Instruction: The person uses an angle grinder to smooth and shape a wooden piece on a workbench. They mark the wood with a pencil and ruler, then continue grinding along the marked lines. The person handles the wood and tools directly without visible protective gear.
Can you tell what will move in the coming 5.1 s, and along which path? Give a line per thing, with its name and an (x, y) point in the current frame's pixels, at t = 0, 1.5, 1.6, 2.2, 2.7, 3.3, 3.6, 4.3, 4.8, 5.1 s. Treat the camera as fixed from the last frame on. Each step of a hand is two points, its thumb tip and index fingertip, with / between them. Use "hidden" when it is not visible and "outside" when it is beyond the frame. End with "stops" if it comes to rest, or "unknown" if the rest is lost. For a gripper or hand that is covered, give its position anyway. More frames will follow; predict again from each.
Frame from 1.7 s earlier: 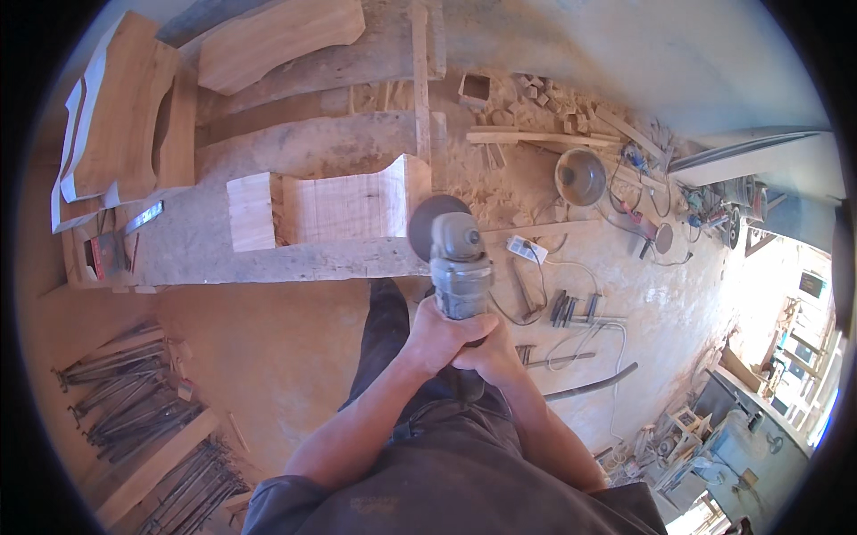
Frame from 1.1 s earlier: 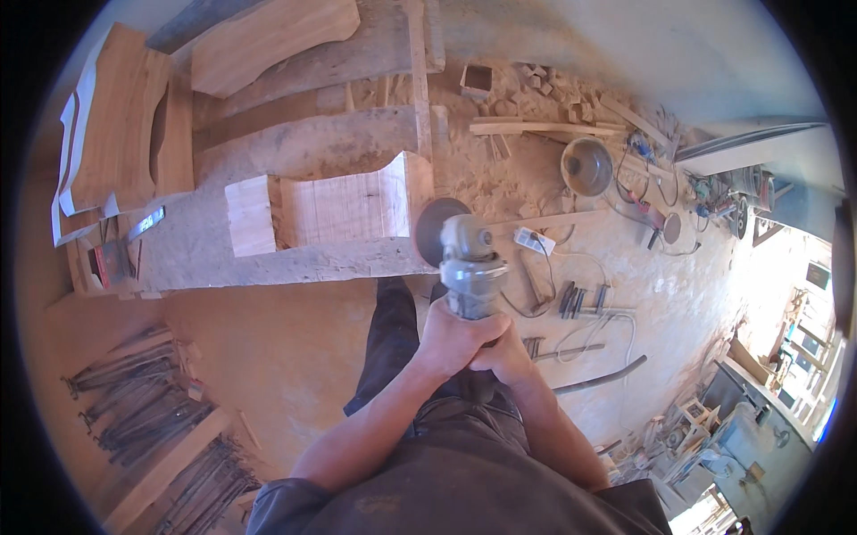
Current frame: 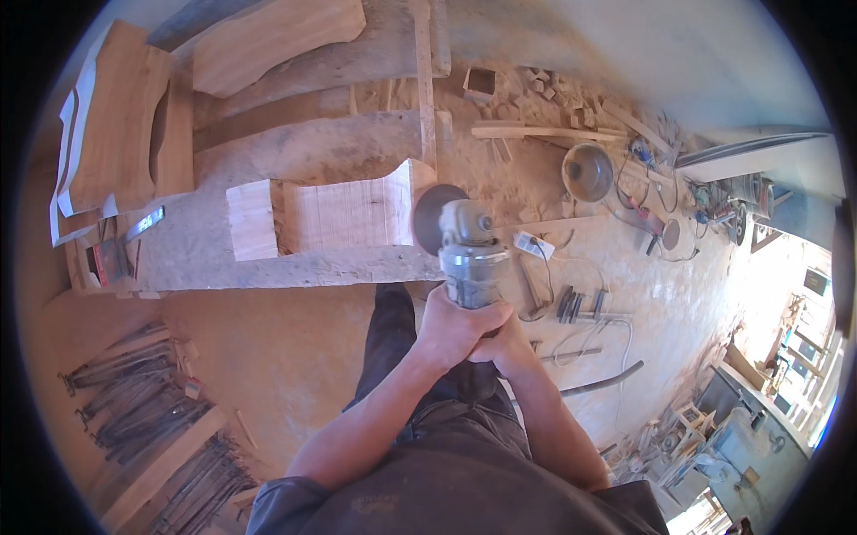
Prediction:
grey angle grinder with sanding disc: (471, 273) (477, 250) (479, 255) (460, 256) (454, 259) (461, 298) (471, 224) (460, 303) (462, 295) (470, 303)
left hand: (502, 308)/(496, 297) (505, 281)/(497, 270) (504, 288)/(496, 275) (500, 289)/(494, 276) (495, 291)/(488, 281) (499, 331)/(491, 321) (505, 244)/(498, 238) (497, 334)/(488, 322) (494, 329)/(483, 315) (494, 337)/(484, 323)
right hand: (462, 349)/(455, 310) (462, 327)/(458, 291) (461, 333)/(458, 296) (462, 334)/(456, 298) (458, 340)/(451, 300) (465, 372)/(458, 324) (469, 300)/(464, 270) (462, 376)/(453, 327) (458, 369)/(448, 329) (454, 374)/(448, 328)

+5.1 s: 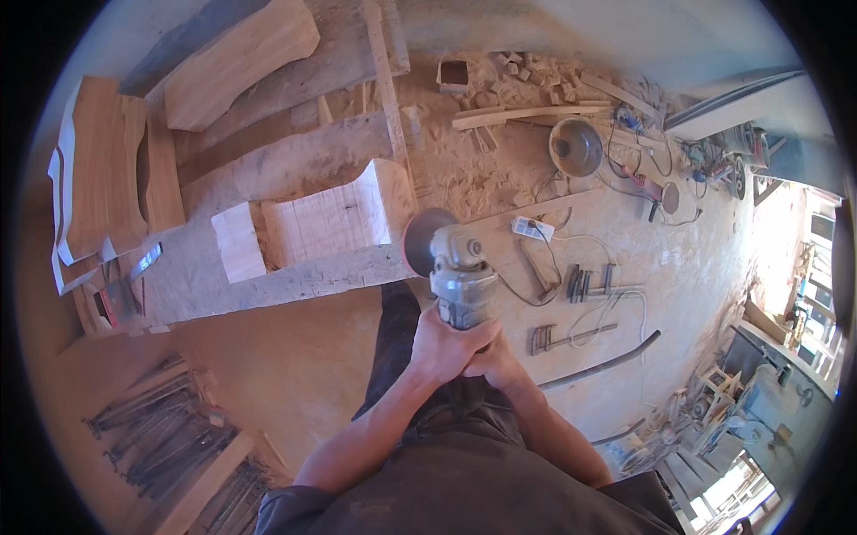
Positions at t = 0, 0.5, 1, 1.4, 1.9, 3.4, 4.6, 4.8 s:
grey angle grinder with sanding disc: (463, 294) (450, 279) (460, 287) (441, 246) (451, 264) (454, 235) (501, 309) (488, 300)
left hand: (491, 325)/(480, 312) (488, 303)/(477, 297) (492, 307)/(478, 298) (485, 271)/(478, 264) (489, 296)/(485, 286) (341, 248)/(319, 194) (296, 243)/(294, 180) (303, 249)/(287, 182)
right hand: (456, 368)/(445, 322) (460, 353)/(442, 317) (466, 352)/(448, 320) (454, 324)/(439, 296) (463, 345)/(452, 316) (465, 285)/(440, 260) (497, 365)/(484, 333) (480, 363)/(468, 328)

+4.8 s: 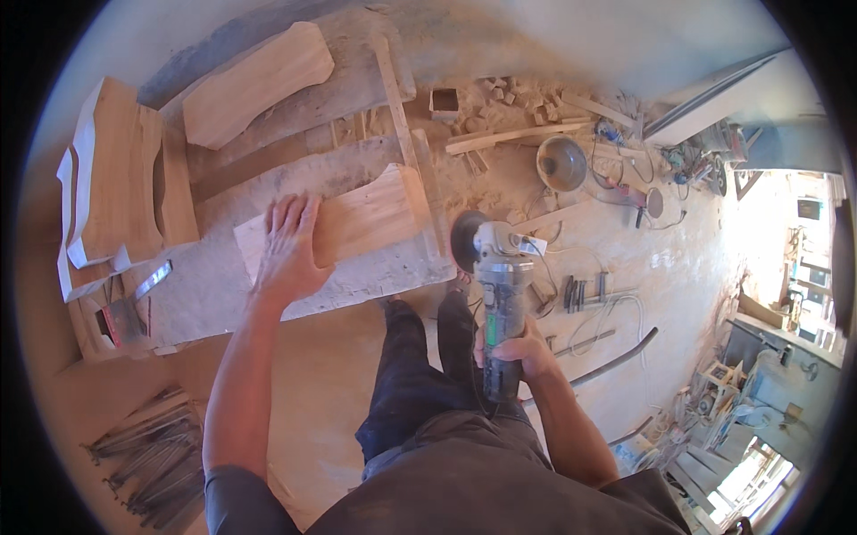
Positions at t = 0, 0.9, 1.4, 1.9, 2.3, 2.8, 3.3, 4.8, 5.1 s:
grey angle grinder with sanding disc: (501, 296) (455, 283) (460, 284) (452, 274) (454, 285) (455, 282) (481, 280) (466, 253) (450, 251)
left hand: (322, 261)/(309, 195) (493, 301)/(486, 291) (495, 303)/(487, 289) (490, 290)/(481, 278) (489, 303)/(482, 291) (490, 301)/(484, 291) (447, 289)/(441, 279) (299, 209)/(302, 216) (299, 212)/(301, 218)
right hand: (500, 353)/(484, 324) (464, 346)/(452, 315) (468, 347)/(458, 318) (462, 335)/(451, 310) (458, 340)/(453, 320) (462, 345)/(452, 318) (470, 338)/(461, 306) (460, 307)/(448, 283) (454, 307)/(440, 281)

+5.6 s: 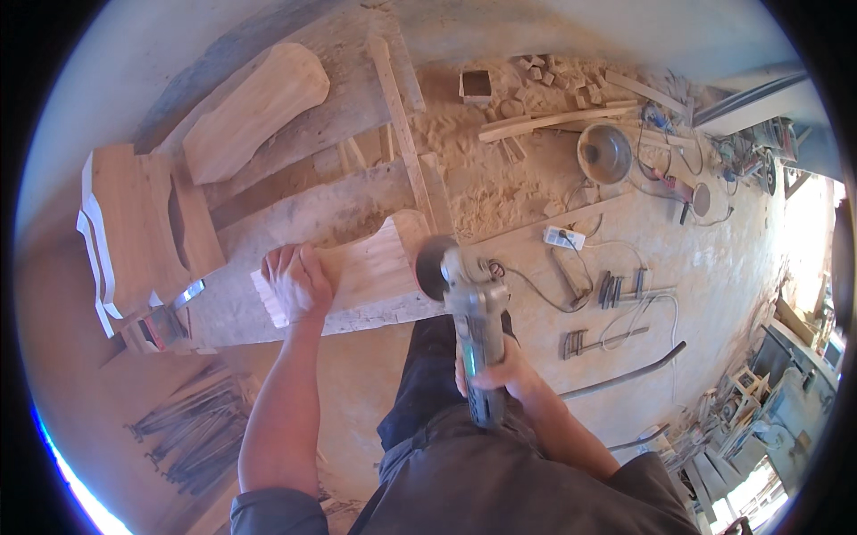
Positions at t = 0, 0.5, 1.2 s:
grey angle grinder with sanding disc: (477, 322) (478, 332) (456, 293)
right hand: (474, 381)/(462, 347) (478, 389)/(462, 352) (455, 359)/(451, 321)

